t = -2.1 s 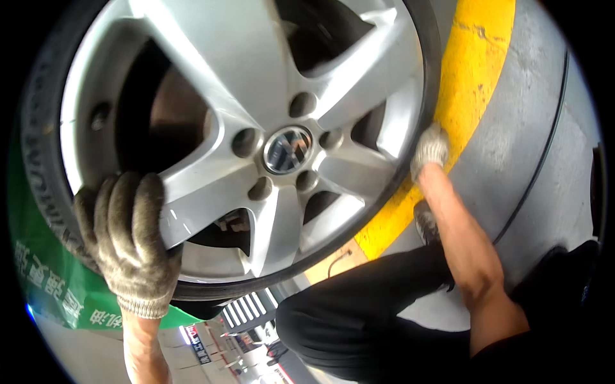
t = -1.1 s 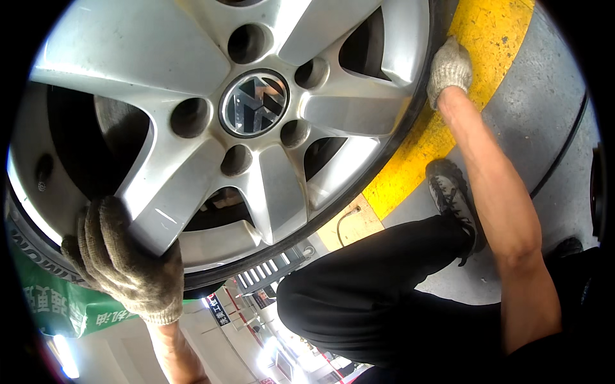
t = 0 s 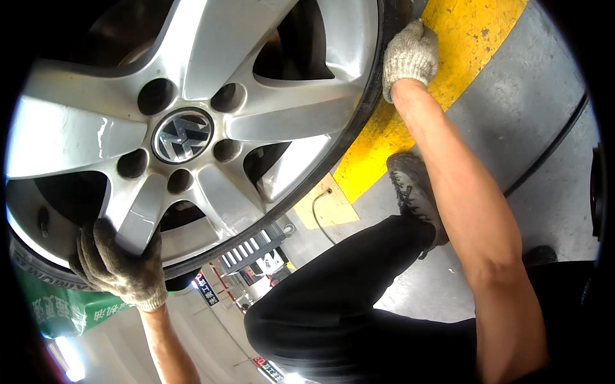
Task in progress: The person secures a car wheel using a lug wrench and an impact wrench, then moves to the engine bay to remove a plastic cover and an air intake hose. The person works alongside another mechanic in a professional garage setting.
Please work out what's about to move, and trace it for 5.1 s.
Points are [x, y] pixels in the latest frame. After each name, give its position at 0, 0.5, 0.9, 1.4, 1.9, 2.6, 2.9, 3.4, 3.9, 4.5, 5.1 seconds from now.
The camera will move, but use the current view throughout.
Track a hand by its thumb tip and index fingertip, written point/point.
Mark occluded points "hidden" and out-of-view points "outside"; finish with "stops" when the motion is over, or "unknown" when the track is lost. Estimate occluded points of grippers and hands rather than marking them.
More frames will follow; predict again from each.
car wheel with silver five-spoke rim: [183, 130] [171, 134] [187, 92] [179, 104] [200, 80] [189, 89] stops
chrome lug socket: hidden hidden hidden [144, 160] [141, 144] [135, 129] [139, 127] [146, 122] [148, 110] [152, 96] [145, 109]
left hand: [142, 221]/[95, 218] [224, 186]/[189, 160] [347, 91]/[312, 54] [317, 87]/[251, 35] [345, 58]/[286, 21] [345, 55]/[274, 19] [336, 55]/[280, 22] [303, 57]/[267, 15] [315, 54]/[255, 21] [352, 59]/[290, 18] [344, 49]/[276, 10]
right hand: [411, 22]/[401, 32] [408, 17]/[407, 29] [431, 4]/[432, 16] [156, 175]/[108, 134] [149, 161]/[121, 125] [139, 149]/[133, 110] [145, 118]/[198, 86] [148, 146]/[150, 98] [132, 151]/[132, 112] [127, 113]/[165, 74] [128, 140]/[174, 94]

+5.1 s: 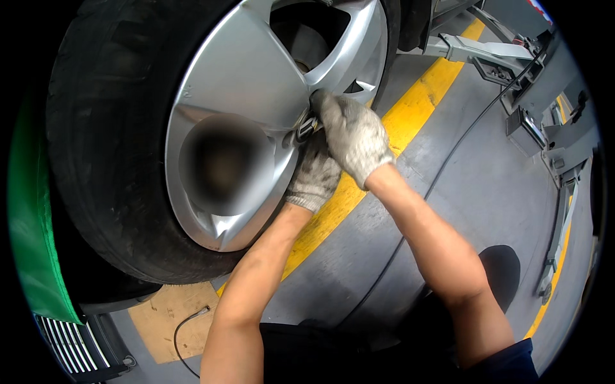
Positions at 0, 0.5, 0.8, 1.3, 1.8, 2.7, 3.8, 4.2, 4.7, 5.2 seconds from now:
chrome lug socket: [319, 99] [319, 98] [322, 99] [322, 99] [324, 98] [377, 91] hidden hidden [371, 172] [380, 162]
steel lug bolt: hidden hidden hidden hidden hidden hidden hidden hidden [347, 166] [359, 160]
steel lug bolt: hidden hidden hidden hidden hidden hidden hidden hidden [358, 171] [388, 177]
left hand: [346, 153]/[336, 123] [343, 151]/[339, 126] [345, 151]/[344, 126] [345, 151]/[341, 123] [349, 150]/[344, 121] [314, 175]/[308, 172] [304, 194]/[297, 184] [318, 182]/[319, 175] [342, 177]/[340, 153] [353, 167]/[346, 160]
right hand: [322, 97]/[328, 111] [321, 97]/[332, 102] [328, 95]/[326, 115] [324, 99]/[337, 100] [326, 91]/[328, 104] [391, 87]/[377, 90] [477, 74]/[480, 72] [498, 62]/[487, 57] [356, 155]/[344, 158] [376, 149]/[369, 151]

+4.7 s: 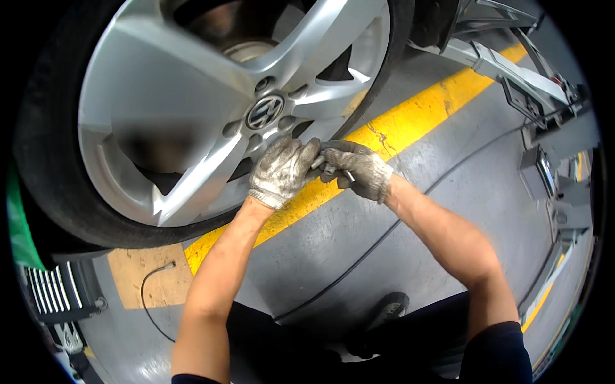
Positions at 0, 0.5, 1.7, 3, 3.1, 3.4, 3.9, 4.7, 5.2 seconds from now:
chrome lug socket: [344, 174] [357, 165] [341, 156] [355, 154] [353, 155] [352, 160] [349, 167] [315, 123] [320, 110]
steel lug bolt: [318, 161] [332, 159] [329, 160] hidden hidden hidden [336, 170] [306, 115] hidden
steel lug bolt: [330, 170] [363, 183] hidden hidden hidden hidden hidden hidden hidden
left hand: [312, 171]/[314, 146] [324, 165]/[319, 155] [324, 165]/[318, 152] [327, 150]/[321, 137] [325, 148]/[318, 133] [330, 166]/[328, 145] [335, 180]/[330, 152] [314, 170]/[324, 152] [324, 164]/[330, 152]
right hand: [329, 152]/[319, 151] [357, 149]/[349, 150] [351, 136]/[349, 135] [343, 148]/[339, 140] [343, 148]/[339, 141] [338, 139]/[334, 147] [349, 154]/[342, 151] [303, 125]/[323, 118] [309, 117]/[323, 117]

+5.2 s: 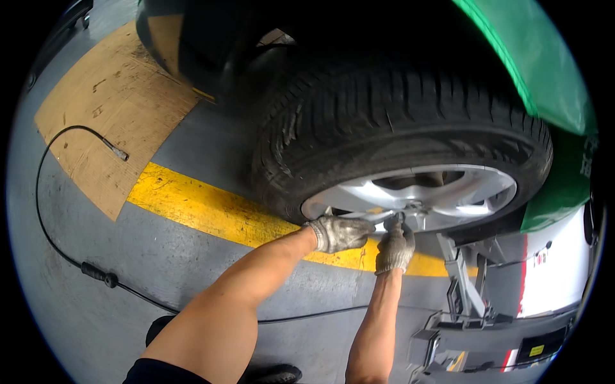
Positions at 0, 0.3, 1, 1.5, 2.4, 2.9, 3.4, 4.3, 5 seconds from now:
chrome lug socket: [400, 219] [399, 217] [390, 214] hidden hidden [377, 213] [381, 214] [389, 215] [389, 249]
left hand: [354, 242]/[363, 239] [356, 240]/[361, 238] [353, 237]/[363, 229] [344, 234]/[360, 230] [340, 235]/[355, 233] [338, 234]/[354, 231] [336, 234]/[352, 230] [340, 237]/[353, 233] [363, 264]/[376, 243]
right hand: [394, 217]/[393, 222] [405, 215]/[395, 220] [398, 212]/[385, 216] [391, 213]/[378, 213] [382, 214]/[373, 213] [383, 212]/[370, 213] [382, 210]/[369, 212] [390, 210]/[379, 213] [389, 251]/[378, 246]

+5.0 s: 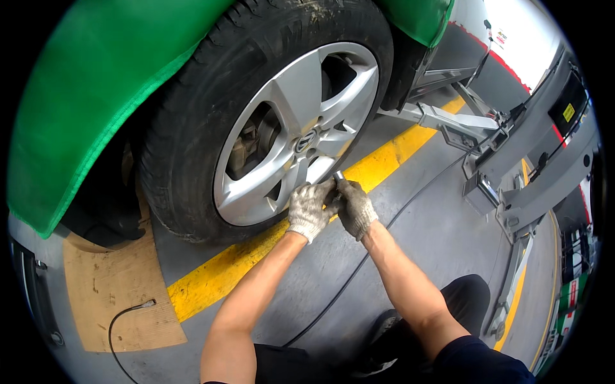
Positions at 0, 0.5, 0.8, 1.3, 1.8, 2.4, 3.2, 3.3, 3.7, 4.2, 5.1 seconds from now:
chrome lug socket: [339, 178] [356, 175] [338, 182] [324, 162] [307, 147] [297, 151] [304, 145] hidden hidden hidden hidden
steel lug bolt: hidden [340, 173] [327, 167] [316, 148] hidden hidden hidden hidden hidden hidden hidden
left hand: [336, 205]/[329, 182] [339, 174]/[335, 163] [332, 170]/[322, 157] [374, 73]/[391, 35] [323, 9]/outside [330, 8]/outside [340, 7]/outside [338, 8]/outside [342, 8]/outside [338, 7]/outside [344, 8]/outside
right hand: [340, 178]/[330, 184] [359, 178]/[353, 177] [347, 186]/[338, 188] [334, 166]/[323, 175] [307, 155]/[311, 151] [304, 144]/[295, 162] [311, 138]/[299, 149] [310, 137]/[305, 148] [305, 140]/[295, 152] [303, 138]/[298, 146] [307, 134]/[300, 136]

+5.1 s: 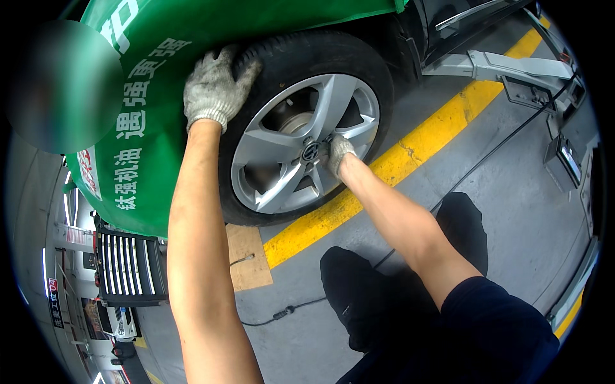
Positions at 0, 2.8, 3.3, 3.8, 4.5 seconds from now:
left hand: [256, 64]/[232, 46] [237, 77]/[217, 58] unknown
right hand: [330, 131]/[322, 137] [522, 90]/[528, 86] [535, 89]/[539, 87] [521, 96]/[527, 92] [386, 183]/[387, 191]

